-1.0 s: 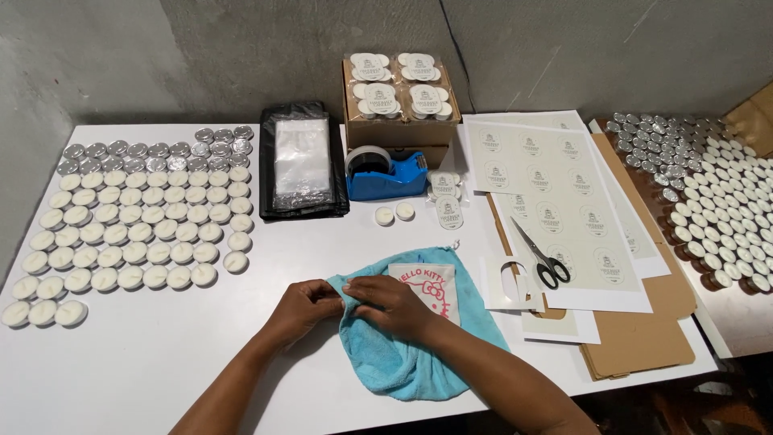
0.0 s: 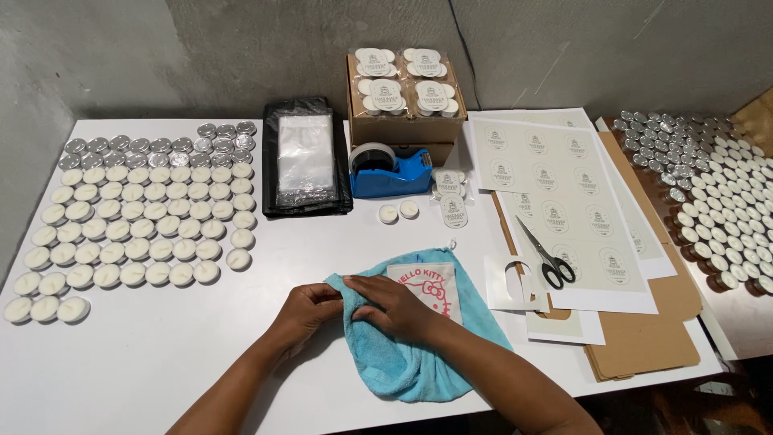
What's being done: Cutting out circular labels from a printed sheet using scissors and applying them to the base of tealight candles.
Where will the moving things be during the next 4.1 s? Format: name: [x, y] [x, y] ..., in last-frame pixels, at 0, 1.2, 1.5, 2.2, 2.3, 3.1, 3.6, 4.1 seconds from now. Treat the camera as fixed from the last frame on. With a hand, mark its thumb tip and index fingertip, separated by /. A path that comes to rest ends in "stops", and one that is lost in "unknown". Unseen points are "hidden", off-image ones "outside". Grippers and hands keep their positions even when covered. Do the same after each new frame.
light blue Hello Kitty cloth: [417, 326] [459, 324] [470, 322] [484, 318] [485, 316] [471, 323] [451, 322] [451, 322]
white tealight candle: hidden [333, 272] [348, 264] [410, 231] stops
left hand: [355, 305]/[352, 295] [330, 284]/[325, 259] [348, 276]/[338, 246] [406, 241]/[396, 219] [408, 238]/[399, 217] [344, 276]/[334, 255] [216, 309]/[200, 292] [105, 309]/[67, 306]
right hand: [353, 312]/[344, 280] [411, 294]/[405, 281] [431, 291]/[424, 284] [464, 287]/[473, 292] [463, 287]/[473, 292] [446, 296]/[441, 302] [424, 303]/[406, 297] [425, 302]/[410, 296]

